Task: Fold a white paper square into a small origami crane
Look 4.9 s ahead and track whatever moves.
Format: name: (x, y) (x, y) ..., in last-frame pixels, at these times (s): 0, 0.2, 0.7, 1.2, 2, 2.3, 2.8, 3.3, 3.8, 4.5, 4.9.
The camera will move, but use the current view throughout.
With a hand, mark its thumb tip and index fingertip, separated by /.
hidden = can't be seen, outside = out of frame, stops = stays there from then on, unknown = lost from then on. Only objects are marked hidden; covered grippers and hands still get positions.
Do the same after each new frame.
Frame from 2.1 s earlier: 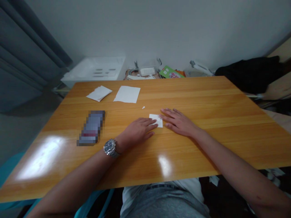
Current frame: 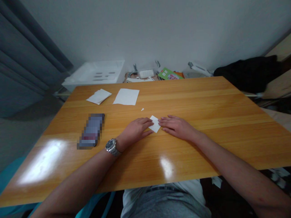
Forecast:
small folded white origami paper: (155, 124) (154, 124) (155, 124) (155, 124) (157, 120) (160, 118) (159, 122) (158, 123) (155, 124) stops
left hand: (153, 132)/(154, 125) (154, 134)/(154, 125) (155, 132)/(154, 125) (155, 131)/(154, 126) (153, 124)/(153, 115) (153, 127)/(157, 120) (156, 135)/(160, 125) (155, 133)/(158, 125) (155, 133)/(157, 122) (153, 130)/(155, 122) (156, 132)/(159, 124)
right hand: (164, 128)/(158, 126) (163, 129)/(157, 126) (163, 129)/(158, 126) (161, 127)/(157, 125) (165, 121)/(163, 122) (167, 118)/(164, 117) (166, 120)/(164, 118) (163, 126)/(160, 121) (163, 129)/(159, 125) (163, 128)/(159, 126) (163, 126)/(160, 127)

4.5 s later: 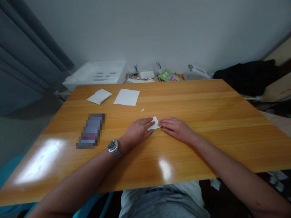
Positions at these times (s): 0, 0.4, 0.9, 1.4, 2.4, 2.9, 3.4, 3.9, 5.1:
small folded white origami paper: (154, 124) (155, 126) (159, 126) stops
left hand: (153, 131)/(155, 123) (155, 133)/(158, 125) (156, 139)/(160, 132) (157, 144)/(163, 136) (157, 143)/(163, 136) (157, 144)/(163, 136) (158, 144)/(165, 133) (159, 143)/(165, 133) (160, 142)/(165, 134)
right hand: (163, 129)/(159, 127) (163, 127)/(160, 128) (167, 124)/(165, 125) (165, 123)/(164, 123) (169, 126)/(167, 127) (167, 123)/(166, 124) (164, 123)/(165, 123) stops

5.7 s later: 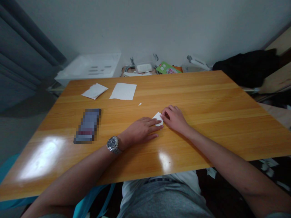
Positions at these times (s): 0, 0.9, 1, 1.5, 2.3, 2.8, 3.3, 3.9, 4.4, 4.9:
left hand: (158, 136)/(163, 128) (157, 138)/(163, 130) (157, 138)/(163, 130) (157, 139)/(163, 130) (156, 140)/(163, 131) (156, 140)/(163, 130) (156, 140)/(163, 130) (156, 132)/(158, 119) (154, 127)/(154, 120) (152, 122)/(150, 122)
right hand: (162, 115)/(163, 116) (162, 117)/(163, 116) (162, 120)/(163, 116) (161, 123)/(164, 116) (164, 113)/(164, 114) (160, 122)/(165, 116) (160, 122)/(164, 117) (161, 122)/(158, 119) (160, 123)/(157, 122) (159, 123)/(156, 124)

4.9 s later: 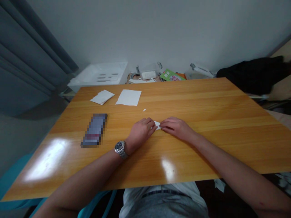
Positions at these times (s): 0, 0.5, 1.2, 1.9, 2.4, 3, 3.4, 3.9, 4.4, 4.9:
left hand: (156, 127)/(154, 128) (155, 125)/(153, 126) (154, 127)/(153, 129) (157, 133)/(160, 128) (160, 140)/(164, 129) (162, 140)/(164, 128) stops
right hand: (163, 129)/(160, 129) (162, 128)/(158, 128) (163, 128)/(158, 127) (165, 128)/(160, 124) (168, 127)/(161, 121) (169, 124)/(164, 118) (169, 128)/(163, 121) (169, 126)/(164, 119) (169, 135)/(161, 124) (170, 129)/(163, 119)

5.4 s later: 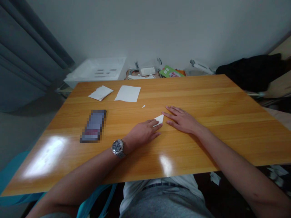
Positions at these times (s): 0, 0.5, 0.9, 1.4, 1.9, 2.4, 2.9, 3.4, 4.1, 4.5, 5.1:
left hand: (160, 134)/(162, 125) (159, 131)/(163, 126) (159, 131)/(161, 126) (154, 130)/(159, 124) (151, 125)/(154, 118) (151, 128)/(154, 120) (150, 123)/(154, 120) (150, 121)/(153, 117) (151, 125)/(155, 121) (151, 124)/(155, 121) (153, 119)/(154, 116)
right hand: (168, 122)/(163, 113) (167, 130)/(161, 119) (168, 121)/(164, 113) (168, 124)/(162, 115) (164, 134)/(158, 122) (164, 137)/(158, 125) (163, 130)/(157, 122) (162, 133)/(157, 124) (162, 123)/(156, 118) (157, 120)/(157, 114) (157, 120)/(156, 114)

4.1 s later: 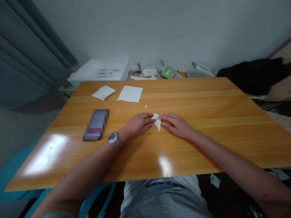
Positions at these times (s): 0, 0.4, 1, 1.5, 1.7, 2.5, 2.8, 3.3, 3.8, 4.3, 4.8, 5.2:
small folded white origami paper: (157, 121) (156, 121) (156, 120) (157, 120) (158, 121) (158, 123) (158, 124) stops
left hand: (152, 125)/(156, 121) (152, 124)/(156, 121) (154, 119)/(155, 116) (155, 117)/(153, 114) (156, 119)/(154, 115) (159, 120)/(157, 120) (159, 120)/(158, 118) (159, 119)/(159, 121) (160, 120)/(159, 119) (160, 121)/(158, 120) (158, 121)/(161, 121) (157, 121)/(162, 120)
right hand: (163, 124)/(157, 118) (158, 121)/(158, 114) (158, 121)/(158, 115) (159, 119)/(159, 115) (160, 119)/(161, 118) (161, 120)/(163, 121) (160, 120)/(163, 121) (160, 121)/(163, 121) (161, 122)/(164, 122) (160, 123)/(163, 123) (162, 120)/(163, 120) (164, 118)/(163, 121)

